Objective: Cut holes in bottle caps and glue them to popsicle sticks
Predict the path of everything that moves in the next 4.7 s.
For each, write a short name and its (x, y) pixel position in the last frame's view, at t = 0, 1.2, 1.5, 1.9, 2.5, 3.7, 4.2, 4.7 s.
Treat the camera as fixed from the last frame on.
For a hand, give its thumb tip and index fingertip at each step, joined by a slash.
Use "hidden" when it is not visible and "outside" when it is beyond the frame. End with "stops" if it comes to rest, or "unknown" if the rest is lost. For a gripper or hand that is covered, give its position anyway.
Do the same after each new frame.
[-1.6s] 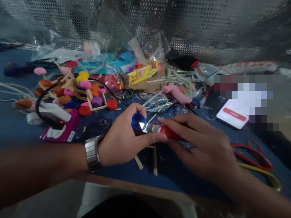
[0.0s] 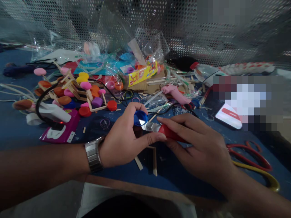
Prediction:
blue bottle cap: (140, 119) (139, 118) (141, 119) (143, 122) (150, 128) (155, 133) stops
red and black utility knife: (168, 131) (169, 131) (168, 131) (170, 131) (173, 132) stops
left hand: (168, 139)/(146, 117) (170, 138)/(145, 114) (166, 135)/(148, 117) (165, 135)/(150, 117) (169, 140)/(157, 123) (174, 143)/(160, 127) (170, 140)/(158, 128) (169, 140)/(158, 127)
right hand: (165, 133)/(156, 121) (165, 132)/(155, 120) (166, 133)/(155, 120) (165, 131)/(158, 121) (167, 133)/(160, 121) (169, 134)/(160, 115) (169, 134)/(160, 119) (168, 135)/(160, 121)

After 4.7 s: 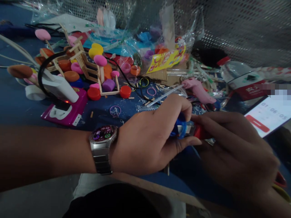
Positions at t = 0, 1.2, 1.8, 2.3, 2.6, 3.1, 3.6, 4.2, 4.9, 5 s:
blue bottle cap: (179, 128) (177, 124) (176, 123) (176, 126) (175, 127) (173, 121) (172, 113) (171, 114) stops
red and black utility knife: (199, 131) (200, 130) (200, 130) (199, 131) (198, 131) (196, 129) (199, 124) (196, 126) stops
left hand: (200, 139)/(188, 122) (216, 137)/(185, 119) (216, 144)/(189, 113) (209, 136)/(182, 118) (201, 136)/(181, 121) (205, 140)/(182, 110) (194, 128)/(183, 103) (200, 132)/(179, 106) (204, 136)/(181, 105) (206, 137)/(178, 105)
right hand: (189, 133)/(184, 115) (188, 132)/(185, 118) (188, 134)/(184, 116) (188, 133)/(186, 111) (188, 132)/(187, 111) (190, 130)/(182, 114) (190, 126)/(186, 111) (187, 128)/(184, 111) stops

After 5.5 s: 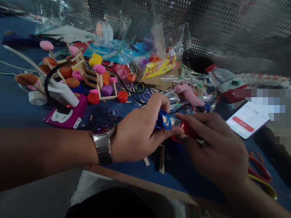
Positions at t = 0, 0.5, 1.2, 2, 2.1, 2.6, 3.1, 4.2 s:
blue bottle cap: (163, 121) (162, 120) (164, 113) (162, 115) (162, 113) (161, 117) (161, 114) (161, 118)
left hand: (186, 131)/(168, 114) (187, 131)/(167, 113) (186, 127)/(172, 108) (186, 129)/(171, 108) (190, 132)/(170, 104) (188, 126)/(167, 112) (193, 131)/(168, 104) (186, 127)/(166, 114)

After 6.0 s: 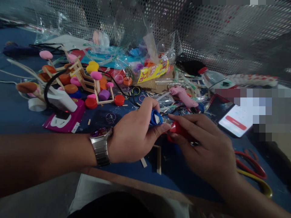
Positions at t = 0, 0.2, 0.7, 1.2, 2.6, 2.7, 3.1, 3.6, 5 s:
blue bottle cap: (156, 118) (155, 118) (156, 117) (156, 117) (157, 120) (157, 120) (155, 116) (158, 111) (159, 119)
left hand: (174, 123)/(160, 115) (173, 123)/(159, 114) (174, 125)/(164, 113) (174, 125)/(163, 114) (175, 125)/(161, 119) (175, 125)/(161, 118) (178, 126)/(161, 105) (178, 123)/(169, 104) (182, 128)/(165, 119)

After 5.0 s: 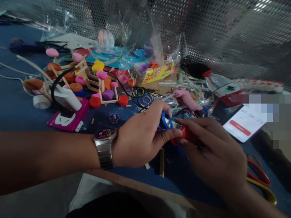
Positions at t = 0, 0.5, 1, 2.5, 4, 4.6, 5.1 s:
blue bottle cap: (165, 121) (165, 120) (166, 121) (166, 121) (168, 140) (168, 139) (171, 141)
red and black utility knife: (187, 133) (187, 133) (187, 134) (191, 132) (217, 124) (211, 140) (227, 130)
thin blue plastic cap ring: hidden hidden hidden hidden (183, 146) (184, 127) (197, 128)
left hand: (190, 131)/(171, 120) (192, 139)/(173, 115) (189, 139)/(173, 116) (195, 137)/(174, 118) (193, 159)/(176, 144) (188, 150)/(174, 145) (190, 151)/(186, 148)
right hand: (177, 134)/(172, 120) (180, 136)/(174, 123) (180, 136)/(174, 124) (180, 136)/(176, 123) (193, 128)/(190, 115) (188, 137)/(185, 141) (195, 135)/(188, 138)

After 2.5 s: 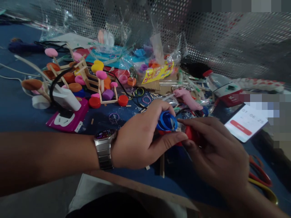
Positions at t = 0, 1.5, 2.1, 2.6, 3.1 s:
blue bottle cap: (166, 122) (168, 141) (168, 140) (171, 141) (167, 135)
red and black utility knife: (191, 133) (218, 124) (212, 141) (228, 130) (229, 125)
thin blue plastic cap ring: hidden (183, 146) (184, 128) (198, 129) (208, 117)
left hand: (196, 138)/(175, 118) (193, 159)/(176, 144) (189, 151)/(175, 146) (191, 152)/(186, 149) (184, 147)/(183, 137)
right hand: (180, 136)/(177, 123) (194, 129)/(190, 115) (188, 138)/(185, 142) (195, 136)/(188, 138) (197, 121)/(204, 125)

